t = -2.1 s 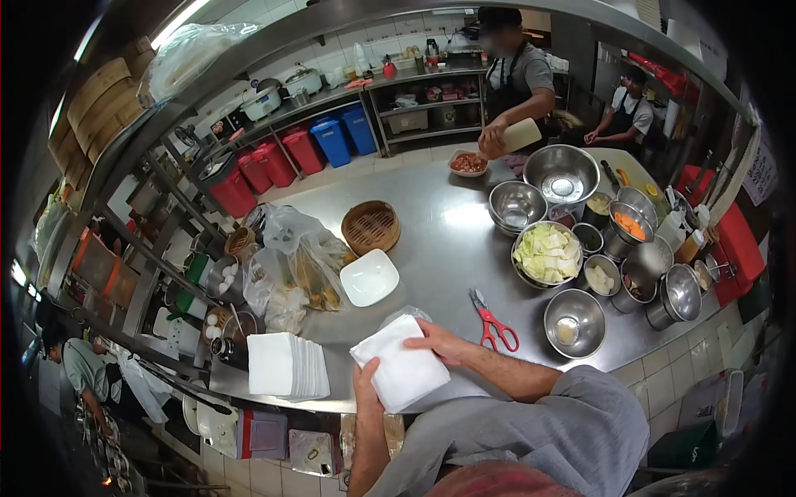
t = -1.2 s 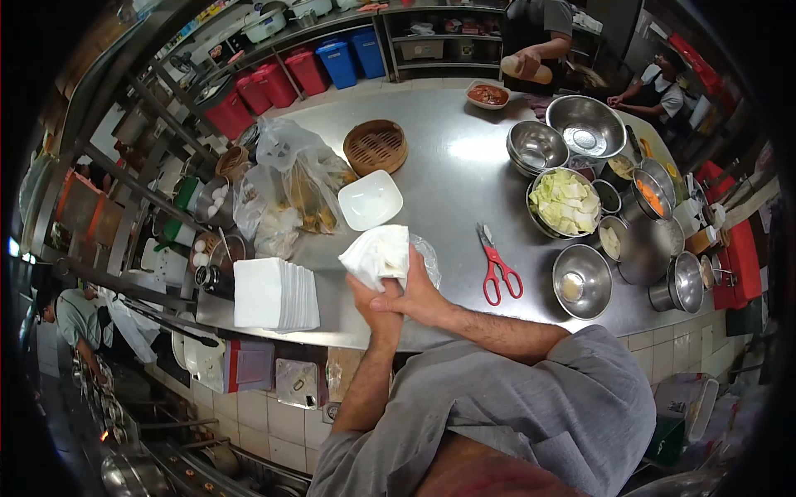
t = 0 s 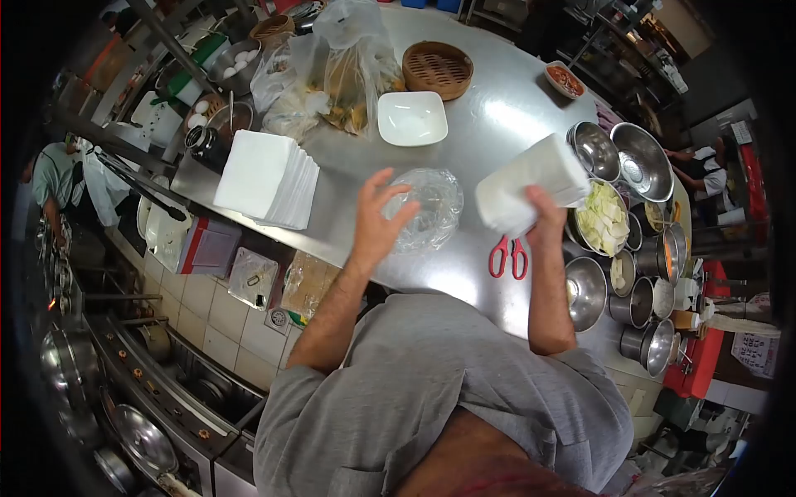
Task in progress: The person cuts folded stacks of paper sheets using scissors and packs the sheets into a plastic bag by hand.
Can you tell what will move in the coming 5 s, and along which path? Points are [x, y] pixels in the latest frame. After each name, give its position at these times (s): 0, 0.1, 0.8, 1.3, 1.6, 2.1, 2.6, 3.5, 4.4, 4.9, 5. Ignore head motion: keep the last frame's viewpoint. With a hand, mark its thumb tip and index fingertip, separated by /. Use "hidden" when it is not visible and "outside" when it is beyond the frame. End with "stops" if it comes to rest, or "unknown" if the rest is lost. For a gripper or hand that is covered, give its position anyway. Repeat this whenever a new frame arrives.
stack of white paper sheets: [531, 185] [539, 182] [429, 220] [442, 220] [447, 216] [449, 200] [441, 212] [436, 194] [464, 203] stops
stack of white paper sheets: [255, 174] [255, 174] [255, 174] [255, 174] [255, 174] [255, 174] [255, 174] [255, 174] [251, 170] [235, 166] [230, 160]
clear plastic bag: [423, 209] [423, 209] [430, 189] [437, 179] [441, 187] [463, 205] [454, 221] [459, 206] [441, 209] [466, 216] [466, 216]
left hand: [421, 214]/[413, 187] [408, 211]/[403, 193] [404, 222]/[413, 195] [402, 213]/[392, 189] [417, 240]/[411, 225] [462, 264]/[465, 239] [420, 207]/[438, 207] [416, 201]/[406, 188] [285, 182]/[267, 163] [252, 174]/[243, 162] [247, 175]/[234, 160]
right hand: [521, 193]/[525, 170] [534, 186]/[537, 165] [424, 240]/[426, 202] [454, 195]/[438, 190] [457, 201]/[450, 183] [442, 184]/[444, 180] [451, 187]/[439, 190] [461, 197]/[459, 190] [452, 222]/[448, 215] [397, 203]/[388, 177] [344, 194]/[341, 164]

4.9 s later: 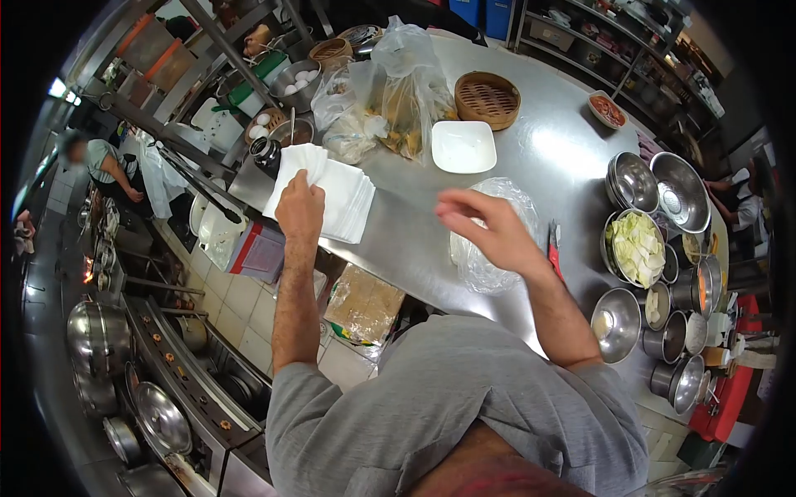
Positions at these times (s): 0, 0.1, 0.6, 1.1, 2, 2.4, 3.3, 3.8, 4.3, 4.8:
stack of white paper sheets: [298, 178] [295, 171] [415, 218] [422, 254] [429, 231] [430, 194] [542, 247] [508, 255] [495, 228] [484, 215]
clear plastic bag: [494, 234] [494, 234] [494, 234] [494, 234] [494, 234] [494, 234] [494, 227] [492, 227] [494, 227] [483, 216]
left hand: [314, 186]/[306, 174] [310, 187]/[298, 171] [343, 212]/[329, 183] [375, 187]/[398, 202] [421, 228]/[409, 197] [437, 209]/[417, 189] [474, 246]/[481, 220] [489, 259]/[501, 233] [500, 277]/[501, 232] [491, 266]/[483, 219]
right hand: [445, 222]/[439, 199] [400, 210]/[398, 184] [442, 199]/[430, 183] [447, 229]/[436, 215] [449, 225]/[454, 189] [423, 237]/[456, 179] [527, 250]/[532, 228] [494, 239]/[493, 234] [491, 220]/[493, 211] [468, 214]/[472, 194]

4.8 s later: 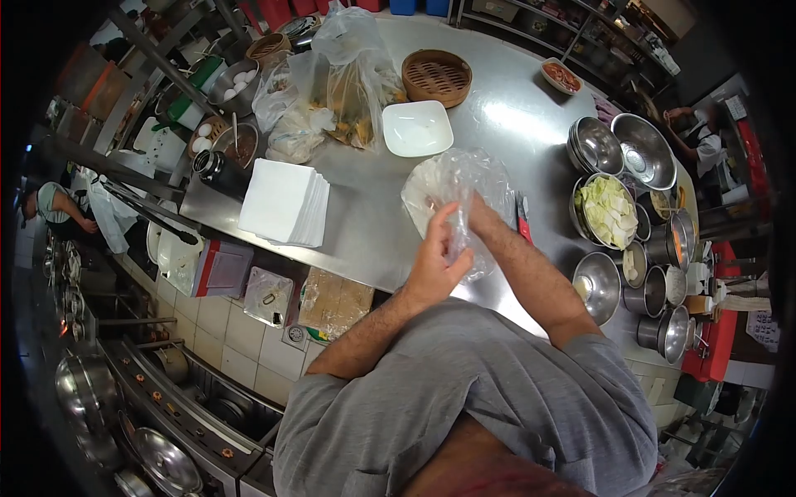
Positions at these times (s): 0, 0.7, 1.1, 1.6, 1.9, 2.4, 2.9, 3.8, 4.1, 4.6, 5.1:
stack of white paper sheets: [450, 199] [438, 194] [445, 200] [467, 209] stops
stack of white paper sheets: [276, 200] [276, 200] [276, 200] [276, 200] [275, 196] [268, 191] [322, 230] [367, 247] [355, 236] [361, 210] [462, 179]
clear plastic bag: [458, 207] [448, 203] [455, 207] [474, 216] stops
left hand: [466, 253]/[452, 205] [444, 242]/[417, 195] [417, 223]/[395, 186] [305, 208]/[281, 174] [299, 211]/[286, 171] [280, 205]/[260, 180] [217, 239]/[234, 204] [334, 250]/[328, 219] [328, 245]/[328, 215] [373, 225]/[340, 194] [468, 248]/[423, 198]
right hand: [432, 199]/[433, 178] [446, 200]/[439, 187] [445, 213]/[438, 202] [467, 243]/[456, 229] [403, 302]/[385, 288] [300, 209]/[310, 198] [337, 210]/[327, 193] [378, 230]/[382, 186] [375, 244]/[381, 189] [389, 240]/[400, 180] [424, 277]/[432, 174]

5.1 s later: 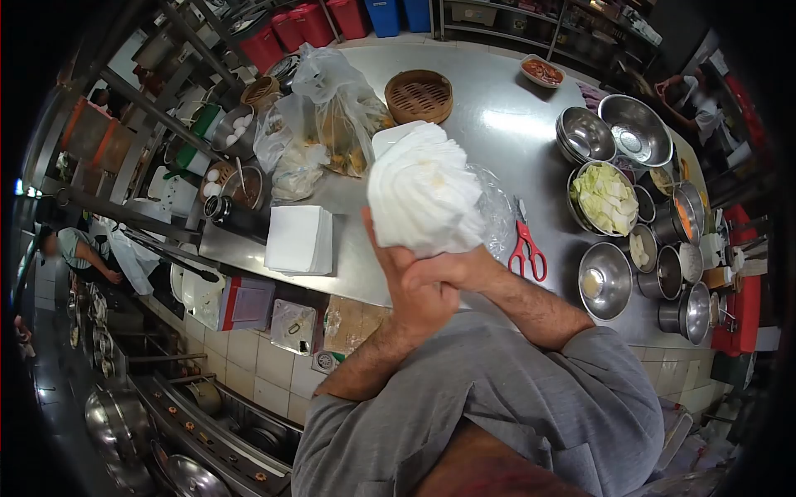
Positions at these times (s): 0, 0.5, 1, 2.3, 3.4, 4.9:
stack of white paper sheets: [424, 195] [523, 189] [455, 227] [435, 220] [433, 210] [445, 216]
stack of white paper sheets: [294, 237] [294, 237] [294, 237] [294, 237] [294, 237] [351, 245]
clear plastic bag: [493, 217] [493, 217] [436, 213] [442, 221] [446, 209] [448, 220]
left hand: [447, 258]/[395, 218] [467, 256]/[462, 221] [418, 241]/[417, 203] [476, 279]/[467, 275] [465, 271]/[459, 262] [336, 280]/[307, 259]
right hand: [398, 289]/[395, 196] [511, 207]/[511, 182] [463, 264]/[463, 224] [431, 222]/[441, 201] [443, 214]/[442, 201] [344, 245]/[349, 227]

